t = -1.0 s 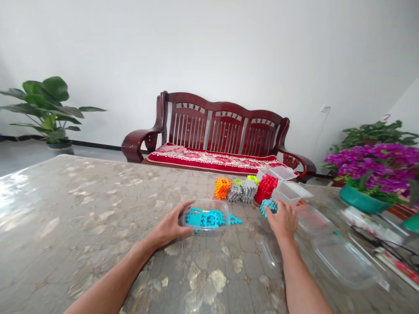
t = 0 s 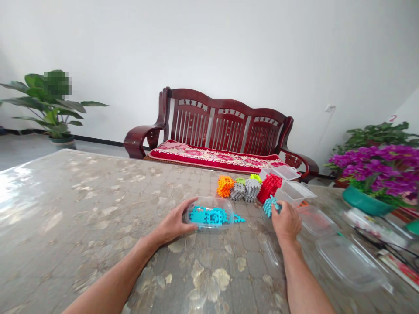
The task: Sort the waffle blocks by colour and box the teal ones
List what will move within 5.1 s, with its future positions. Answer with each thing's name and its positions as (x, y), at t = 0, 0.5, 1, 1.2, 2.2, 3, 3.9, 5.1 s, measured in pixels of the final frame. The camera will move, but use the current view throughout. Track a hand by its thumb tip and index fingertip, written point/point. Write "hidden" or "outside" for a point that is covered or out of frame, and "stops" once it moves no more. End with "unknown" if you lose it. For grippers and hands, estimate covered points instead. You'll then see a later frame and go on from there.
flat teal waffle block: (270, 206) (248, 207) (244, 215) stops
flat teal waffle block: hidden (245, 204) (236, 207) stops
bunch of solid teal waffle blocks: hidden hidden (271, 205) (271, 205) (209, 207) (214, 207) (216, 213) (219, 218)
right hand: (275, 205)/(277, 204) (255, 212)/(251, 208) (269, 203)/(278, 198) (267, 205)/(276, 201) (210, 216)/(208, 199) (221, 216)/(214, 202) (212, 212)/(209, 209) (228, 212)/(216, 218)

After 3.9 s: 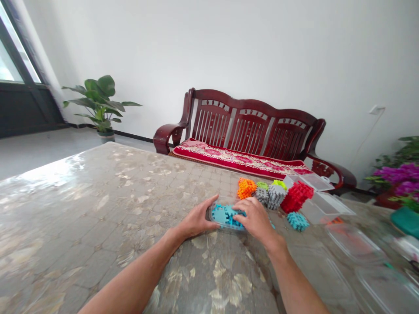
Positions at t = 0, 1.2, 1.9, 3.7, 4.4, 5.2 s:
stack of teal waffle blocks: (297, 221) (297, 221) (297, 221) (288, 214) (225, 205) (237, 205)
right hand: (234, 214)/(231, 210) (250, 216)/(238, 221) (247, 216)/(235, 214) (284, 219)/(281, 205) (232, 214)/(222, 193) (239, 214)/(233, 193)

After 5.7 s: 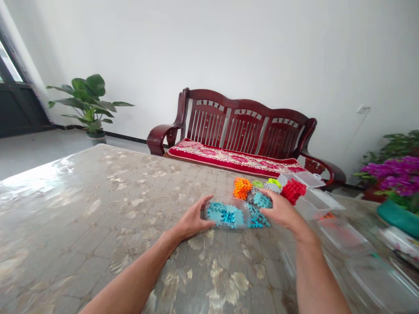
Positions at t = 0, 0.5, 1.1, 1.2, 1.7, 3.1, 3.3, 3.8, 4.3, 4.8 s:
clear plastic box: (227, 214) (226, 213) (219, 216) (218, 216) (220, 215) (225, 213) (223, 213) (218, 214) (220, 214) (224, 212)
flat teal waffle block: (263, 222) (263, 222) (263, 222) (263, 222) hidden (262, 214) (240, 201) (215, 206) stops
stack of teal waffle blocks: (262, 201) (257, 226) hidden hidden hidden (254, 231) stops
teal square frame waffle block: hidden hidden (220, 209) (219, 210) (220, 201) (248, 239) stops
right hand: (263, 210)/(257, 191) (265, 237)/(251, 216) (223, 210)/(219, 209) (223, 210)/(219, 209) (230, 207)/(226, 207) (263, 210)/(263, 210) (247, 203)/(245, 203) (222, 205)/(218, 205) (226, 199)/(224, 201) (257, 210)/(259, 207)

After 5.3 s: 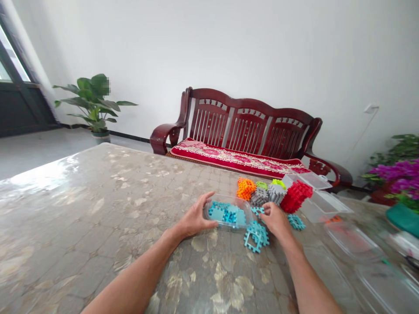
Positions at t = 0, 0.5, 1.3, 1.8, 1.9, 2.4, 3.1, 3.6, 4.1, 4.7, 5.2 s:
flat teal waffle block: (258, 210) (237, 199) (229, 208) hidden hidden hidden hidden hidden hidden hidden hidden
stack of teal waffle blocks: (259, 233) (259, 233) (259, 233) (259, 233) (259, 233) hidden hidden hidden hidden (264, 235) (275, 220)
teal square frame waffle block: (253, 241) (253, 241) (253, 241) (253, 241) (252, 240) (257, 238) (233, 213) (223, 213) stops
left hand: (217, 225)/(214, 193) (217, 225)/(214, 193) (218, 225)/(214, 193) (217, 223)/(214, 192) (218, 223)/(216, 195) (215, 212)/(214, 208) (214, 209)/(213, 206) (215, 210)/(213, 207) stops
right hand: (262, 213)/(263, 208) (242, 201)/(242, 203) (248, 202)/(243, 201) (258, 243)/(253, 225) (256, 248)/(250, 227) (264, 248)/(251, 227) (238, 216)/(232, 197) (233, 216)/(227, 209) (242, 208)/(236, 202) (267, 245)/(260, 221) (272, 225)/(270, 211)

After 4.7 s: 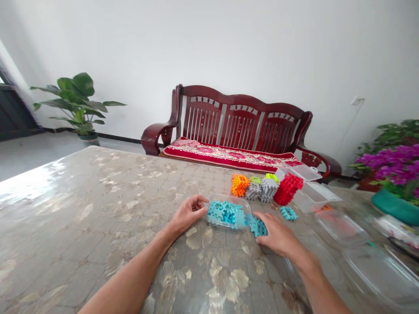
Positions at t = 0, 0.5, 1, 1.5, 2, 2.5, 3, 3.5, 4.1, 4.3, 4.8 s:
clear plastic box: (228, 214) (228, 213) (224, 214) (218, 215) (222, 215) (224, 214) stops
stack of teal waffle blocks: (259, 228) (268, 213) (231, 206) (217, 210) (228, 210) (235, 206) (231, 215) stops
teal open-centred waffle block: (288, 213) (288, 213) (288, 213) (288, 213) (288, 213) (288, 213) (288, 213) (288, 213) (287, 211) (288, 212) (245, 201)
right hand: (262, 238)/(254, 215) (266, 218)/(264, 205) (234, 211)/(228, 196) (220, 213)/(214, 199) (229, 210)/(223, 205) (235, 212)/(232, 198) (234, 216)/(225, 210) (255, 201)/(248, 197) (285, 213)/(290, 207) (287, 215)/(288, 211) (247, 209)/(244, 191)

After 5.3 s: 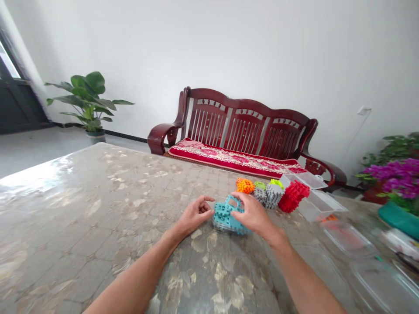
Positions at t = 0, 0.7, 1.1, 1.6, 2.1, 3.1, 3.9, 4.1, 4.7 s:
bright blue triangular waffle block: hidden hidden hidden (256, 226) (257, 228) (232, 200) (228, 204) (230, 204) (237, 194)
teal open-centred waffle block: (233, 205) (240, 213) (235, 214) (236, 214) (236, 214) hidden hidden hidden hidden
left hand: (215, 213)/(214, 203) (215, 212)/(216, 209) (215, 212)/(216, 208) (212, 211)/(212, 208) (203, 206)/(205, 204) (207, 208)/(208, 204) (208, 207)/(208, 202) stops
right hand: (234, 213)/(229, 195) (250, 215)/(242, 213) (246, 216)/(238, 213) (264, 228)/(258, 218) (265, 232)/(262, 227) (242, 206)/(236, 203) (259, 210)/(252, 207) (245, 206)/(238, 205) (245, 199)/(241, 198)

